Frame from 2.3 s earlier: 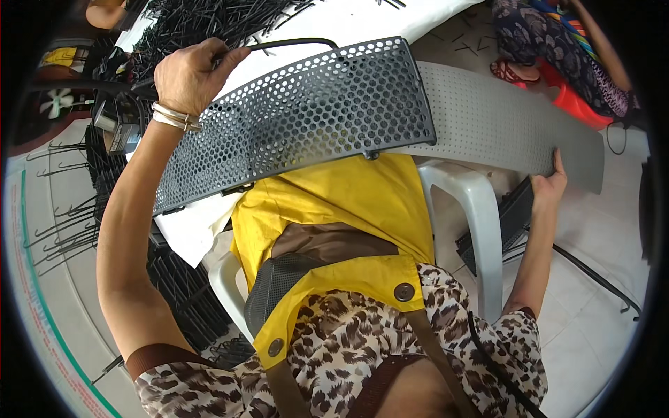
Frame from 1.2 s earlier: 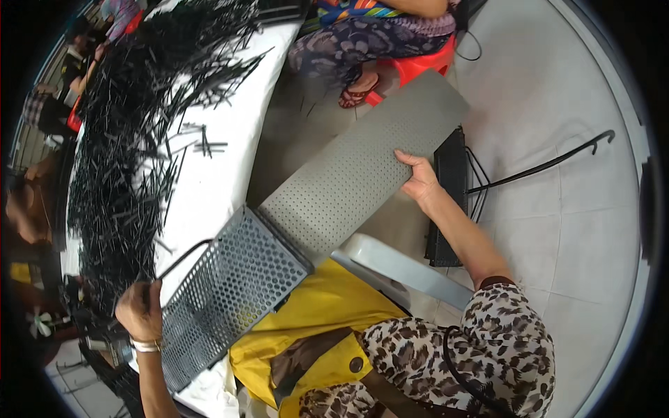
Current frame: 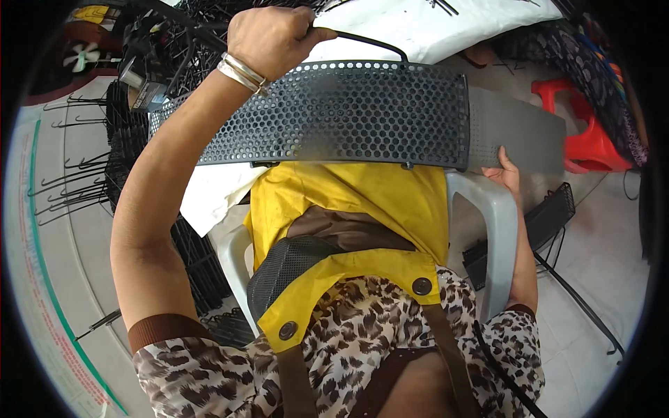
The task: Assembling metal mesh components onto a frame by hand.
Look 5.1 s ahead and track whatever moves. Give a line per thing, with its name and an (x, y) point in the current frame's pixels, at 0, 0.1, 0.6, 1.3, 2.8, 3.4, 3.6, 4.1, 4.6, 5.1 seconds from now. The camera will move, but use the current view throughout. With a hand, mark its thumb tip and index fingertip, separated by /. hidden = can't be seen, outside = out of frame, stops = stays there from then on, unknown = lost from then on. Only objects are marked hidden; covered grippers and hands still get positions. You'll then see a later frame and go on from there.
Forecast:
black perforated metal rack with hooked rod: (324, 113) (321, 113) (320, 110) (328, 107) (317, 108) (309, 113) (306, 113) (306, 113) (302, 122) (286, 127)
grey perforated sheet: (491, 127) (491, 125) (510, 120) (491, 112) (476, 114) (470, 100) (473, 101) (473, 107) (466, 125) (461, 124)
left hand: (330, 36)/(304, 28) (323, 39)/(300, 28) (312, 25)/(280, 34) (298, 31)/(267, 31) (270, 44)/(246, 45) (281, 45)/(257, 43) (269, 46)/(246, 46) (276, 45)/(250, 44) (281, 51)/(257, 47) (264, 49)/(253, 46)
right hand: (504, 150)/(489, 142) (505, 147)/(494, 140) (523, 153)/(518, 145) (506, 135)/(496, 127) (520, 134)/(520, 132) (487, 119)/(475, 113) (517, 117)/(510, 110) (554, 128)/(546, 146) (542, 157)/(532, 156) (537, 158)/(532, 152)

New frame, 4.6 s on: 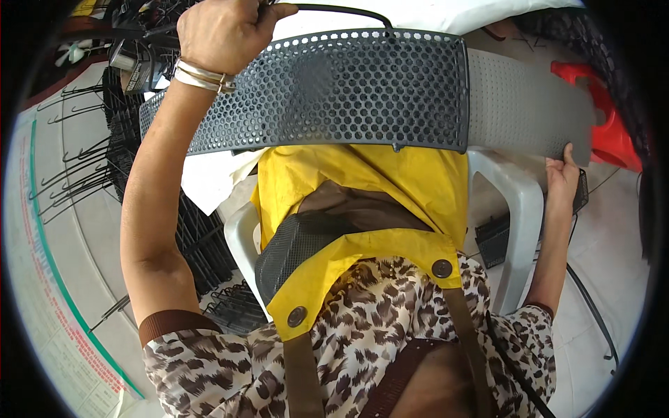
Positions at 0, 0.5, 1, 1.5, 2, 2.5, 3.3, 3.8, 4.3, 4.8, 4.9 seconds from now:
black perforated metal rack with hooked rod: (319, 90) (302, 97) (292, 91) (291, 91) (352, 86) (347, 93) (347, 80) (352, 79) (353, 82) (362, 82) (361, 80)
grey perforated sheet: (491, 100) (487, 99) (492, 98) (495, 104) (483, 107) (486, 119) (489, 115) (498, 124) (461, 112) (450, 123) (452, 123)
left hand: (292, 9)/(263, 6) (273, 6)/(258, 3) (274, 122)/(311, 128) (273, 124)/(297, 130) (297, 10)/outside (307, 9)/(265, 17) (283, 8)/(248, 18) (292, 10)/(255, 19) (281, 9)/(245, 20) (284, 9)/(252, 15) (285, 7)/(251, 14)
right hand: (567, 146)/(557, 143) (563, 146)/(557, 138) (564, 144)/(558, 136) (556, 149)/(541, 146) (547, 148)/(534, 148) (460, 53)/(468, 66) (537, 78)/(544, 95) (548, 90)/(559, 112) (473, 68)/(476, 89) (448, 77)/(454, 89) (440, 80)/(447, 89)

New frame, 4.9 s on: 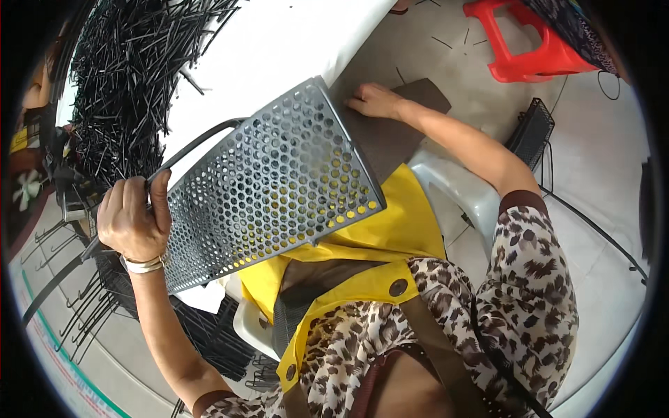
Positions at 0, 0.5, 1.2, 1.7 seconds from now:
black perforated metal rack with hooked rod: (259, 190) (255, 184) (210, 190) (223, 176)
grey perforated sheet: (378, 136) (401, 128) (484, 167) (498, 186)
left hand: (162, 168)/(142, 186) (157, 168)/(143, 183) (143, 158)/(119, 180) (151, 141)/(125, 164)
right hand: (348, 101)/(360, 104) (357, 74)/(368, 88) (536, 174)/(530, 170) (534, 206)/(528, 206)

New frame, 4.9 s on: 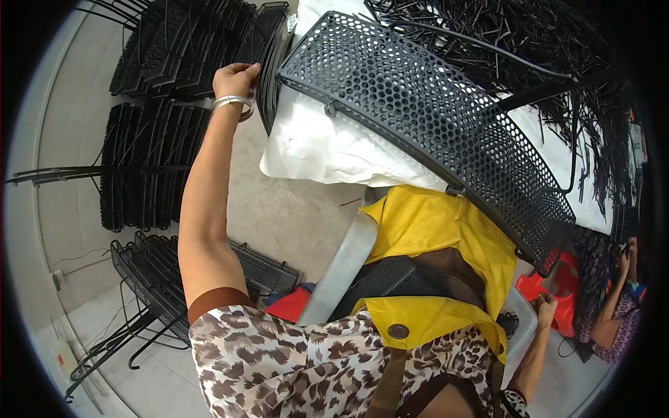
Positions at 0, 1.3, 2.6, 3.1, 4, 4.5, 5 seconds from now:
black perforated metal rack with hooked rod: (444, 123) (444, 123) (444, 123) (444, 123) (444, 123) (463, 142) (465, 150)
grey perforated sheet: (266, 75) (236, 201) (518, 275) (528, 277) (556, 301) (541, 264) (530, 249)
left hand: (259, 65)/(256, 69) (192, 191)/(191, 199) (517, 234)/(486, 226) (566, 261)/(558, 239) (448, 153)/(424, 166) (448, 154)/(438, 170) (445, 162)/(438, 179)
right hand: (540, 293)/(538, 296) (246, 268)/(256, 240) (543, 296)/(545, 277) (551, 301)/(552, 288) (552, 350)/(557, 346) (554, 304)/(554, 299) (551, 288)/(551, 282)

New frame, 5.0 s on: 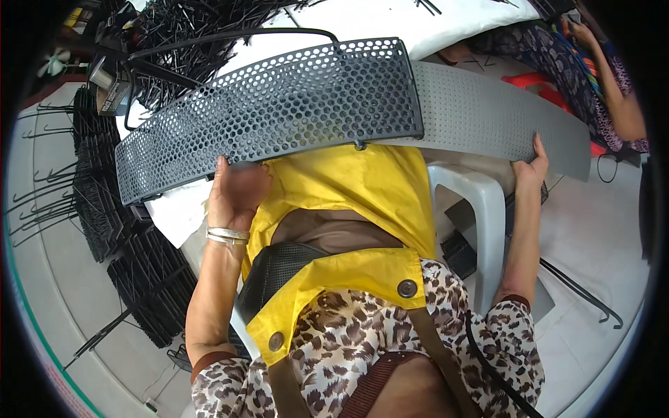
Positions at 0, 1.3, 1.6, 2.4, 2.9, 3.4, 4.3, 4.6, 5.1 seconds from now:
black perforated metal rack with hooked rod: (267, 110) (261, 114) (256, 116) (257, 116) (256, 119) (239, 122) (221, 130) (212, 134) (265, 119)
grey perforated sheet: (470, 113) (443, 91) (445, 94) (445, 94) (335, 109) (294, 112) (272, 119) (294, 116) (274, 120)
left hand: (219, 158)/(249, 162) (299, 158)/(306, 147) (299, 157)/(305, 149) (284, 163)/(292, 152) (230, 194)/(237, 186) (200, 187)/(213, 178) (175, 189)/(200, 177) (170, 183)/(200, 172) (169, 186)/(179, 187)
right hand: (534, 134)/(531, 127) (473, 119)/(456, 127) (534, 122)/(527, 118) (522, 125)/(520, 127) (482, 123)/(472, 132) (476, 93)/(472, 94) (470, 93)/(462, 97) (477, 98)/(467, 101) (440, 98)/(426, 97)

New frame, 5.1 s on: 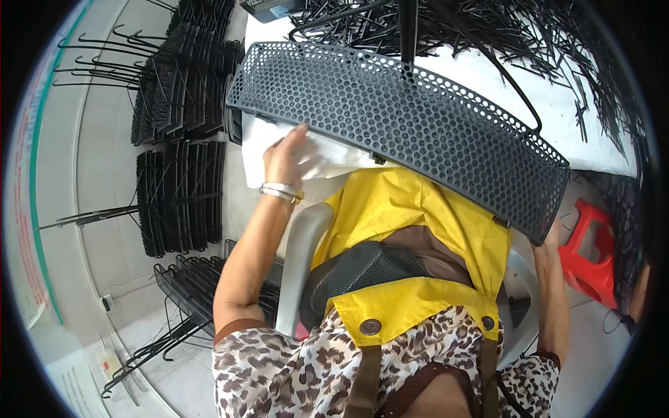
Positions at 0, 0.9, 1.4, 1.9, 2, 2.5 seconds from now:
black perforated metal rack with hooked rod: (406, 118) (447, 126) (466, 139) (459, 128) (461, 126) (475, 135)
grey perforated sheet: (410, 123) (450, 132) (467, 144) (459, 134) (460, 132) (477, 141)
left hand: (296, 125)/(297, 130) (249, 120)/(247, 125) (292, 137)/(289, 137) (301, 134)/(306, 135) (303, 134)/(309, 137) (300, 131)/(304, 133)
right hand: (547, 200)/(537, 191) (574, 164)/(566, 175) (601, 153)/(595, 154) stops

